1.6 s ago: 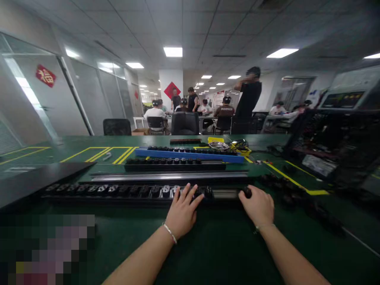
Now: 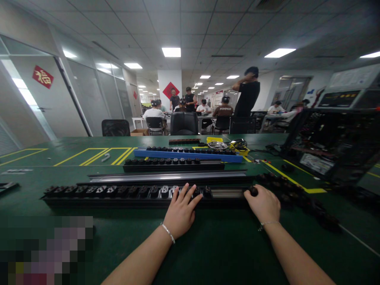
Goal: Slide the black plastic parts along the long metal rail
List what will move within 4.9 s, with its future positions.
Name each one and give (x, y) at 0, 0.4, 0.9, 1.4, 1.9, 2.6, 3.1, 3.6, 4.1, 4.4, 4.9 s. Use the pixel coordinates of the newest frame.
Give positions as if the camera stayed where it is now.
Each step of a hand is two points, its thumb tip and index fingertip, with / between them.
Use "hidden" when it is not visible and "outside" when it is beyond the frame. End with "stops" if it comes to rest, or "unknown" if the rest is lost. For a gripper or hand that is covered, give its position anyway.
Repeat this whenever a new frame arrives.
black plastic socket module: (253, 192) (254, 192) (256, 191) (257, 191) (257, 191) (259, 191) (262, 191) (264, 191) (268, 191) (271, 191) (274, 191)
right hand: (249, 191)/(251, 189) (249, 191)/(251, 189) (250, 191)/(253, 189) (251, 191)/(254, 189) (251, 191)/(255, 188) (253, 190)/(257, 188) (256, 189)/(260, 188) (258, 190)/(261, 188) (261, 189)/(265, 188) (264, 189)/(267, 188) (266, 190)/(270, 189)

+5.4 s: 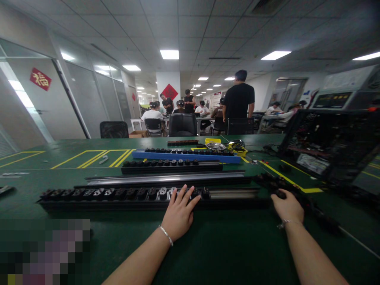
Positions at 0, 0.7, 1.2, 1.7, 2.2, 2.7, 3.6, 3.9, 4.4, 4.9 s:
black plastic socket module: (205, 193) (205, 193) (205, 193) (206, 193) (210, 194) (212, 194) (214, 194) stops
left hand: (194, 212)/(200, 197) (193, 211)/(200, 196) (189, 202)/(191, 190) stops
right hand: (273, 194)/(278, 191) (280, 200)/(282, 194) (216, 197)/(213, 187) (204, 194)/(206, 186) (207, 194)/(209, 188) (209, 194)/(211, 188) (212, 193)/(213, 188) stops

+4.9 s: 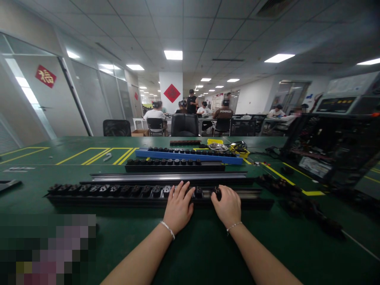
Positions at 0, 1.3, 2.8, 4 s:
black plastic socket module: (218, 192) (218, 193) (226, 192) (231, 192)
right hand: (215, 193)/(218, 187) (216, 193)/(218, 187) (224, 192)/(225, 188) (228, 192)/(229, 189)

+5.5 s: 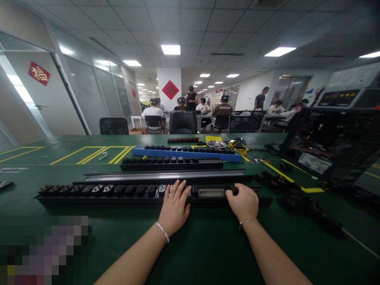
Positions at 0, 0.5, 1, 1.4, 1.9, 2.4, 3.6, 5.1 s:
black plastic socket module: (235, 190) (236, 190) (237, 190) (238, 190) (239, 190) (241, 190) (244, 190) (248, 190)
right hand: (232, 190)/(233, 187) (233, 190)/(234, 187) (234, 190)/(235, 188) (234, 191)/(235, 188) (236, 190)/(237, 189) (238, 190)/(239, 189) (241, 191)/(242, 188) (245, 190)/(246, 188)

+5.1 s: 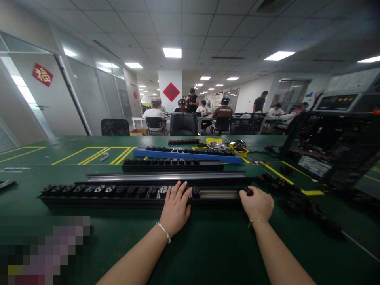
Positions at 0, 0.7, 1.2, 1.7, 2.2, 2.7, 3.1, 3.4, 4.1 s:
black plastic socket module: (249, 192) (251, 192) (252, 193) (255, 193) (261, 193) (263, 193) stops
right hand: (246, 192)/(247, 189) (247, 192)/(248, 189) (247, 193)/(248, 188) (250, 193)/(252, 188) (255, 192)/(258, 188) (257, 192)/(261, 188) stops

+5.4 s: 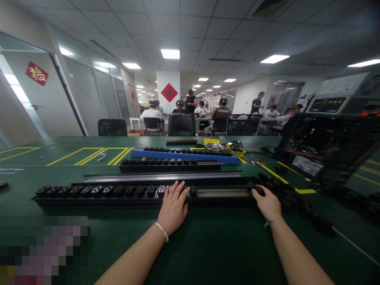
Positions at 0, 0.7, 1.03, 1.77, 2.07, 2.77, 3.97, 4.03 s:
black plastic socket module: (260, 191) (263, 192) (264, 191) (269, 191) (293, 198) (281, 195) hidden hidden
right hand: (253, 190)/(255, 188) (255, 189)/(261, 190) (259, 189)/(264, 189) (263, 189)/(268, 189) (283, 194)/(290, 195) (278, 197)/(284, 190) (193, 190)/(194, 185) (194, 190)/(195, 185)

